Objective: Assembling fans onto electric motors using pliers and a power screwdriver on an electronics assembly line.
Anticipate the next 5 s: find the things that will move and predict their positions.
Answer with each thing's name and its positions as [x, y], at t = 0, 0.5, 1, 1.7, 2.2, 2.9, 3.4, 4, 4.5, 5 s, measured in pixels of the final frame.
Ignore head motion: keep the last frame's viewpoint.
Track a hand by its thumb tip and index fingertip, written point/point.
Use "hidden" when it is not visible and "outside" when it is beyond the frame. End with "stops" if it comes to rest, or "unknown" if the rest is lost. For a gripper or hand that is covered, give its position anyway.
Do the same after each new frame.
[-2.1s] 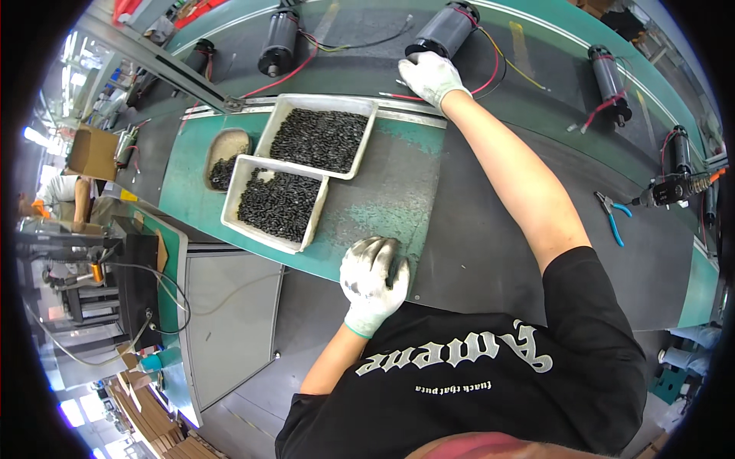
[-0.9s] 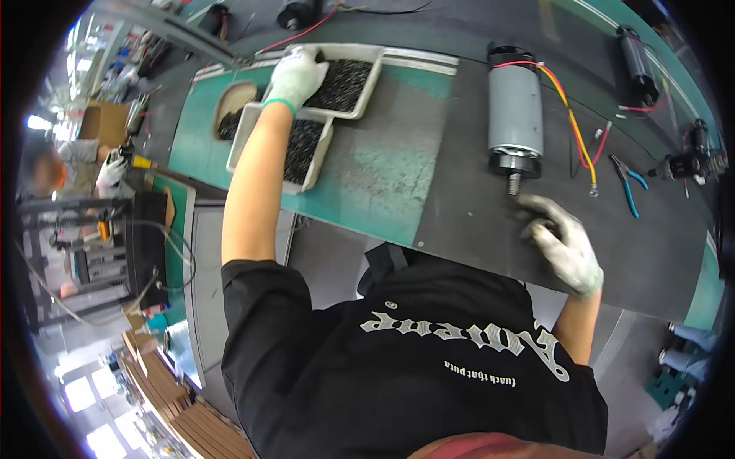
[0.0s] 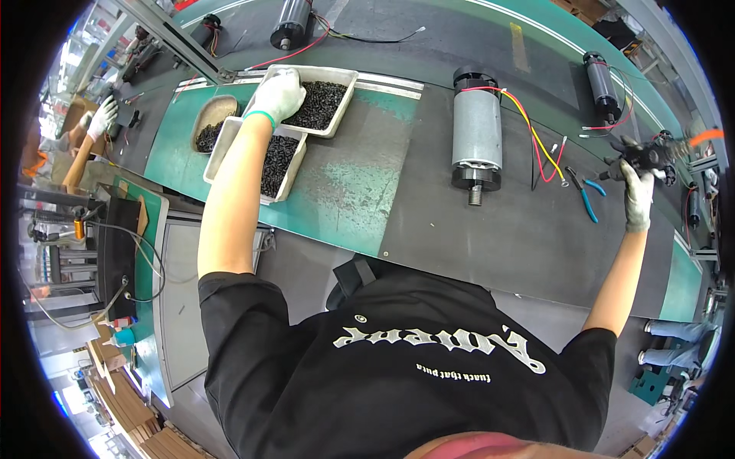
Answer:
grey cylindrical electric motor with wires: [477, 129] [477, 129] [477, 129] [477, 129] [477, 129] [477, 159] [481, 163] [498, 142] stops
black and grey pneumatic screwdriver: [641, 162] [599, 240] [577, 244] [552, 226] [546, 205] [522, 165] [512, 169] [584, 213] [610, 241] [603, 232]
left hand: [301, 86]/[295, 79] [302, 81]/[293, 74] [431, 183]/[449, 168] [484, 206]/[493, 209] [486, 214]/[488, 235] [465, 191]/[481, 196] [472, 194]/[488, 198] [436, 199]/[424, 195] [249, 132]/[236, 128] [429, 175]/[467, 164]
right hand: [626, 167]/[629, 144] [588, 243]/[598, 192] [643, 253]/[646, 191] [602, 220]/[609, 178] [607, 215]/[604, 182] [575, 161]/[559, 126] [549, 165]/[559, 126] [631, 206]/[626, 186] [619, 236]/[630, 216] [665, 235]/[668, 192]

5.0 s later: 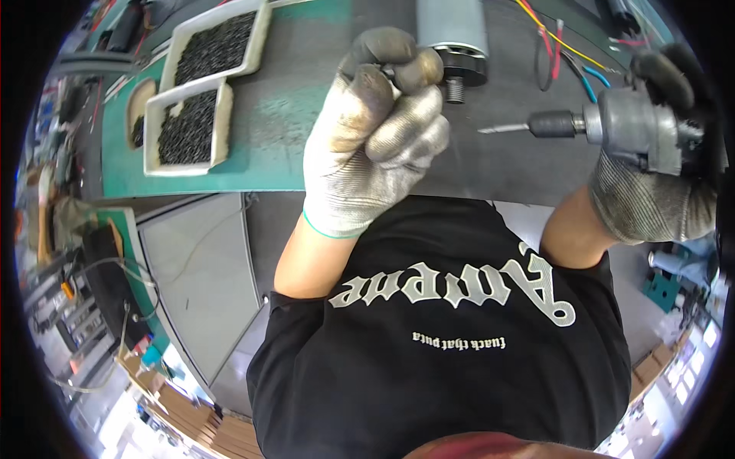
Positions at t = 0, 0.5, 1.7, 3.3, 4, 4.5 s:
grey cylindrical electric motor with wires: [451, 28] [451, 28] [465, 55] [451, 66] [432, 23] [432, 23]
black and grey pneumatic screwdriver: [637, 126] [632, 128] [554, 70] hidden hidden [664, 66]
blue-handled pliers: [587, 77] [587, 77] [587, 77] [587, 77] [590, 70] [574, 58]
left hand: [340, 72]/[398, 43] [450, 104]/[479, 110] [476, 103]/[477, 123] [443, 96]/[468, 107] [232, 112]/[231, 114] [158, 92]/[155, 87]
right hand: [696, 142]/[691, 88] [690, 132]/[683, 82] [529, 27]/outside [603, 102]/[615, 84] [594, 94]/[601, 84] [577, 79]/[589, 73]

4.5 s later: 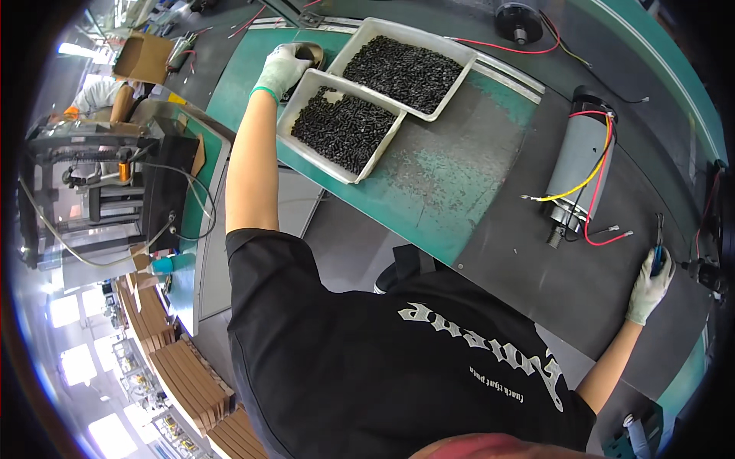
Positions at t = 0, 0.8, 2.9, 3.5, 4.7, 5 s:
grey cylindrical electric motor with wires: [580, 163] [580, 163] [615, 275] [599, 289] [692, 152] [709, 196]
blue-handled pliers: [658, 249] [659, 300] [673, 326] [641, 361] [667, 266] [667, 266]
left hand: [307, 62]/[305, 54] [563, 212]/[580, 204] [593, 330]/[656, 182] [551, 352]/[625, 304] [440, 229]/[443, 219] [433, 237]/[436, 224]
right hand: [652, 250]/[664, 246] [654, 306]/[692, 275] [643, 334]/[665, 280] [650, 374]/[674, 322] [696, 149]/[699, 146] [593, 76]/[594, 76]

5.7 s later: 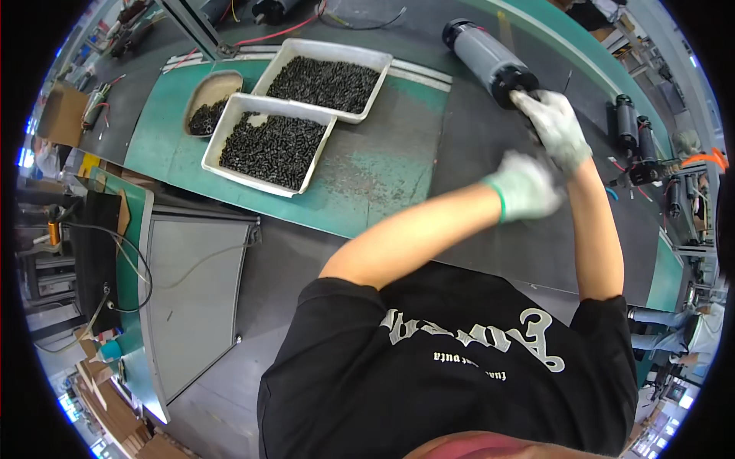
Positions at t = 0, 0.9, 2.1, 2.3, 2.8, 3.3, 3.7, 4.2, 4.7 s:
grey cylindrical electric motor with wires: [490, 62] [485, 122] [485, 122] [485, 122] [485, 122] [483, 147] [473, 141] [471, 143] [501, 156]
black and grey pneumatic screwdriver: [647, 172] [647, 172] [617, 193] [622, 198] [596, 207] [583, 194] [572, 170] [570, 171] [584, 185]
left hand: [554, 195]/[539, 185] [313, 62]/[306, 57] [488, 178]/[507, 149] [493, 169]/[509, 159] [503, 194]/[510, 199] [478, 178]/[481, 181] [463, 179]/[483, 178] [459, 180]/[483, 181] [497, 200]/[492, 200]
right hand: [519, 98]/[527, 118] [648, 218]/[657, 220] [672, 223]/[666, 193] [664, 213]/[660, 185] [638, 213]/[638, 181] [622, 154]/[623, 142] [603, 147]/[608, 126] [608, 150]/[612, 129] [617, 166]/[616, 145]

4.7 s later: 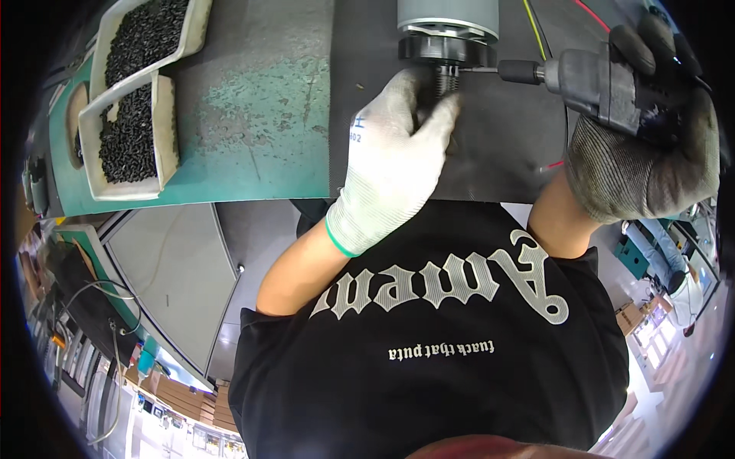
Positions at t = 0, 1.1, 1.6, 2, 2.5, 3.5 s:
grey cylindrical electric motor with wires: [448, 21] [481, 24] outside outside outside outside
black and grey pneumatic screwdriver: [614, 92] [613, 89] [625, 97] [643, 115] [639, 144] [645, 160]
left hand: [450, 98]/[442, 94] [484, 92]/[480, 81] [505, 107]/[485, 91] [485, 116]/[481, 98] [126, 107]/[113, 110] [107, 143]/[103, 127]

